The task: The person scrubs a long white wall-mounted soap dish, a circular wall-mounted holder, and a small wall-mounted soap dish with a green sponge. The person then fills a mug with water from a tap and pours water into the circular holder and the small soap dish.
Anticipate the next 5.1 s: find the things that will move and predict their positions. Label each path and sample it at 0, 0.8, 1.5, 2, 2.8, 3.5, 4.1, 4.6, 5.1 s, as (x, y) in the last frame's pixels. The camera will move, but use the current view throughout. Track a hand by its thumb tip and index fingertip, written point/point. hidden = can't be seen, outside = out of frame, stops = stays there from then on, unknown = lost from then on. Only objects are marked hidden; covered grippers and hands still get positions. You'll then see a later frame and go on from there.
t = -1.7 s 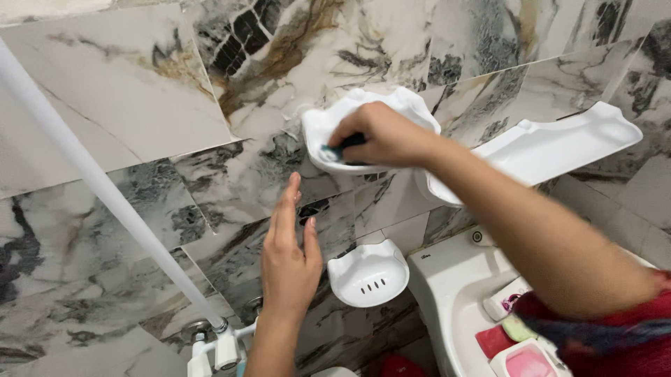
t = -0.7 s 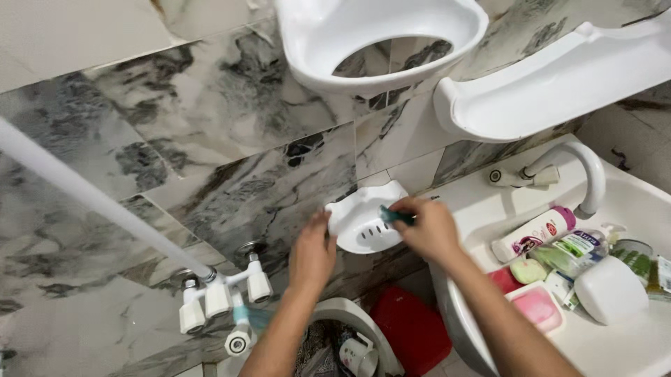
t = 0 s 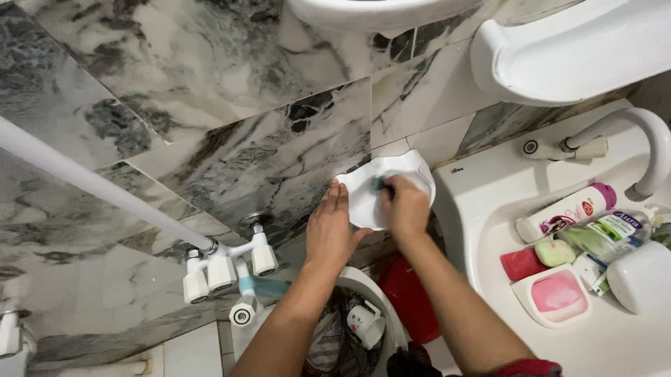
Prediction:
green sponge: (382, 185) (394, 201) (355, 175) (354, 181) (360, 182) (366, 183) (382, 181) (396, 171) (392, 173)
left hand: (368, 233)/(339, 185) (369, 232)/(339, 183) (362, 233)/(339, 188) (352, 229)/(327, 189) (330, 239)/(303, 206) (353, 215)/(343, 191) (368, 200)/(361, 190) stops
right hand: (384, 190)/(387, 181) (403, 218)/(391, 208) (371, 200)/(360, 183) (364, 208)/(346, 183) (338, 221)/(338, 209) (394, 196)/(374, 180) (385, 201)/(388, 173) (399, 178)/(400, 169) (394, 179)/(394, 170)

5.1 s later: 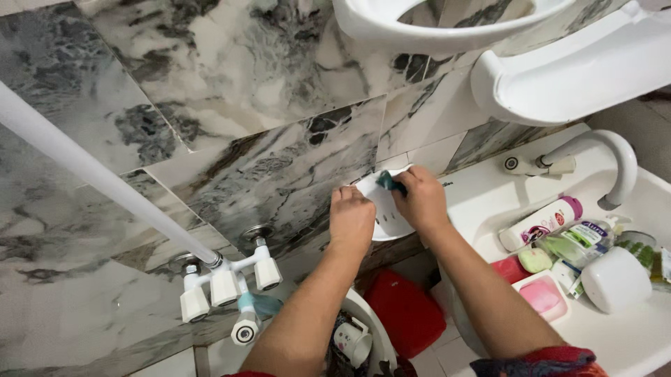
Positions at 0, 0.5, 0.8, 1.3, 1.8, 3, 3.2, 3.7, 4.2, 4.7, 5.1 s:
green sponge: (390, 183) (382, 184) (391, 189) (407, 179) (419, 185) (386, 205) (374, 209) (383, 223) (397, 229) (411, 219) (406, 221)
left hand: (362, 209)/(357, 202) (361, 207)/(355, 195) (361, 205)/(355, 190) (360, 209)/(356, 196) (357, 214)/(354, 198) (359, 211)/(357, 192) (359, 211)/(355, 192) (360, 211)/(357, 190) (372, 250)/(354, 195) stops
right hand: (392, 189)/(392, 180) (392, 190)/(388, 182) (403, 193)/(398, 187) (410, 195)/(404, 179) (434, 204)/(424, 186) (392, 212)/(390, 201) (378, 220)/(371, 209) (387, 247)/(382, 233) (418, 248)/(408, 230) (429, 236)/(413, 217) (428, 239)/(412, 217)

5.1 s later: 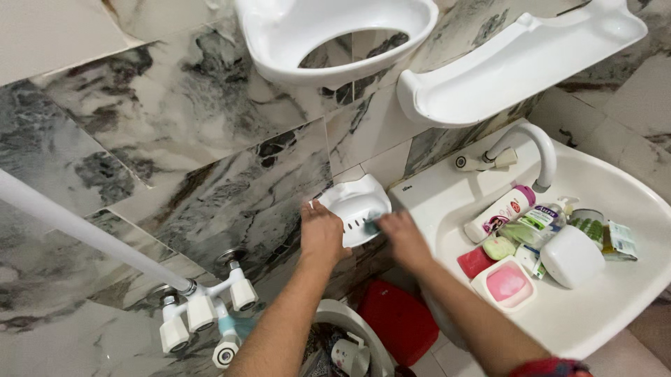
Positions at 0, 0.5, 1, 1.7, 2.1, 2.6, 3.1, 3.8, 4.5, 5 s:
green sponge: (373, 224) (378, 219) (381, 218) (389, 209) (387, 216) (349, 239) (334, 240) (353, 237) (310, 233) (306, 224)
left hand: (346, 255)/(320, 208) (348, 253)/(321, 208) (348, 254)/(322, 207) (349, 256)/(322, 208) (350, 255)/(323, 209) (343, 254)/(324, 210) (337, 256)/(321, 204) (339, 253)/(321, 207) (293, 248)/(278, 217) (294, 261)/(292, 242)
right hand: (396, 237)/(378, 220) (399, 228)/(381, 213) (401, 228)/(381, 213) (400, 217)/(395, 204) (396, 221)/(393, 214) (364, 248)/(363, 240) (351, 247)/(343, 242) (371, 245)/(364, 238) (324, 260)/(314, 243) (319, 242)/(312, 228)

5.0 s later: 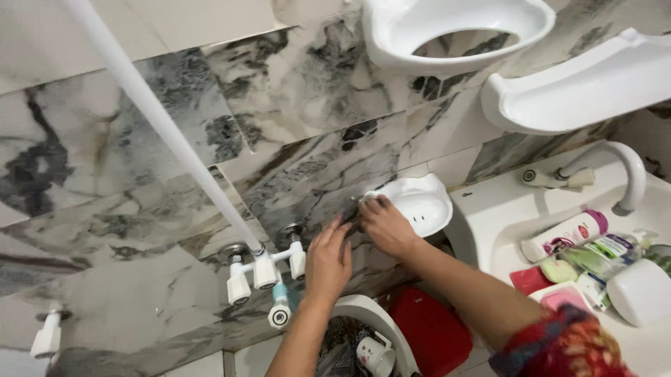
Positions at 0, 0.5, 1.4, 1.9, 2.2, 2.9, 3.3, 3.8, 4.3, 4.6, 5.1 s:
green sponge: (358, 213) (431, 194) (420, 188) (442, 196) (447, 222) (377, 253) (395, 251) (393, 249) (397, 249) (399, 250) (403, 251)
left hand: (347, 243)/(347, 225) (373, 239)/(364, 201) (383, 250)/(376, 202) (378, 239)/(380, 197) (376, 243)/(380, 198) (370, 216)/(379, 199) (368, 226)/(378, 199) (371, 219)/(377, 195) (372, 218)/(378, 194) (375, 217)/(378, 195) (385, 241)/(379, 194)
right hand: (368, 231)/(362, 217) (427, 208)/(431, 200) (441, 197)/(428, 186) (445, 207)/(445, 195) (444, 234)/(446, 224) (374, 255)/(380, 247) (396, 253)/(400, 244) (406, 242)/(400, 236) (426, 236)/(422, 225) (391, 234)/(380, 227) (412, 245)/(409, 239)

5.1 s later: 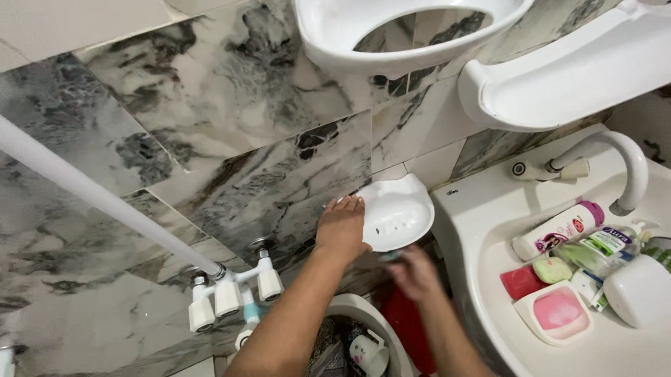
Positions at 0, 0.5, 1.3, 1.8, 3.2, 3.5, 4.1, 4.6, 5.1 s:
green sponge: (391, 256) (378, 221) (390, 247) (422, 232) (554, 138) (494, 125) (528, 147) (552, 147) (506, 154)
left hand: (367, 252)/(359, 199) (355, 242)/(360, 202) (349, 225)/(359, 200) (353, 224)/(359, 200) (439, 180)/(434, 142) (471, 155)/(462, 130) (471, 166)/(460, 129) (505, 156)/(505, 133) (476, 153)/(483, 111)
right hand: (399, 249)/(397, 242) (389, 233)/(384, 226) (395, 255)/(394, 245) (438, 235)/(417, 229) (552, 158)/(562, 132) (497, 142)/(504, 128) (539, 160)/(528, 141) (564, 155)/(548, 139) (517, 158)/(515, 148)

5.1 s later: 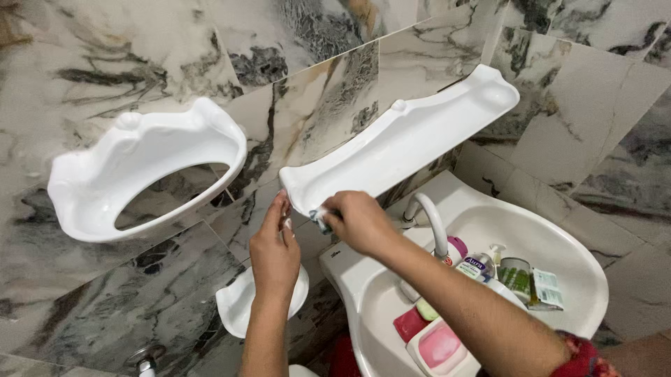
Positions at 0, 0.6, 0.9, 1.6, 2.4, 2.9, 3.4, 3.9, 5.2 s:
green sponge: (320, 217) (308, 207) (330, 197) (322, 208) (311, 187) (321, 195) (331, 199) (333, 199) (318, 193)
left hand: (286, 226)/(283, 192) (286, 231)/(276, 199) (286, 231)/(276, 200) (276, 235)/(268, 206) (278, 234)/(267, 204) (287, 227)/(280, 199) (302, 221)/(299, 210) (294, 216)/(296, 208) (336, 226)/(306, 199)
right hand: (327, 220)/(327, 210) (304, 205)/(309, 193) (323, 197)/(325, 188) (315, 205)/(319, 195) (293, 194)/(302, 179) (315, 202)/(313, 187) (333, 206)/(328, 198) (333, 207)/(327, 198) (325, 200)/(319, 191)

